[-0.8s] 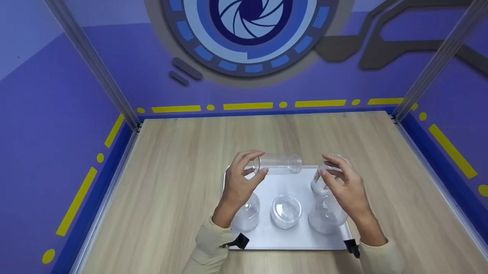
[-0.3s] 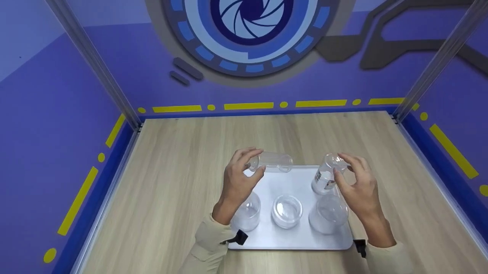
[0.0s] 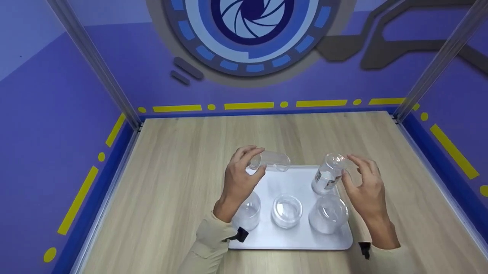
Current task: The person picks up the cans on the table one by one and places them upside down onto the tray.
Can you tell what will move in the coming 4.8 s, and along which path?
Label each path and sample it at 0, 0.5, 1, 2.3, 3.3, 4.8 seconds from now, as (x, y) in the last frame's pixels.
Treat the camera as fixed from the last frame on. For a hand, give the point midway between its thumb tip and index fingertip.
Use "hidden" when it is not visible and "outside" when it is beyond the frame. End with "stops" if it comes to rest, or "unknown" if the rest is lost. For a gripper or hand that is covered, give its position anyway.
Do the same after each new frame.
slim clear plastic cylindrical can: (270, 161) (269, 163) (270, 167) (276, 174) (278, 172) (282, 170)
left hand: (267, 160) (268, 160) (272, 162) (281, 165) (284, 163) (290, 158)
right hand: (349, 167) (353, 177) (350, 188) (345, 199) stops

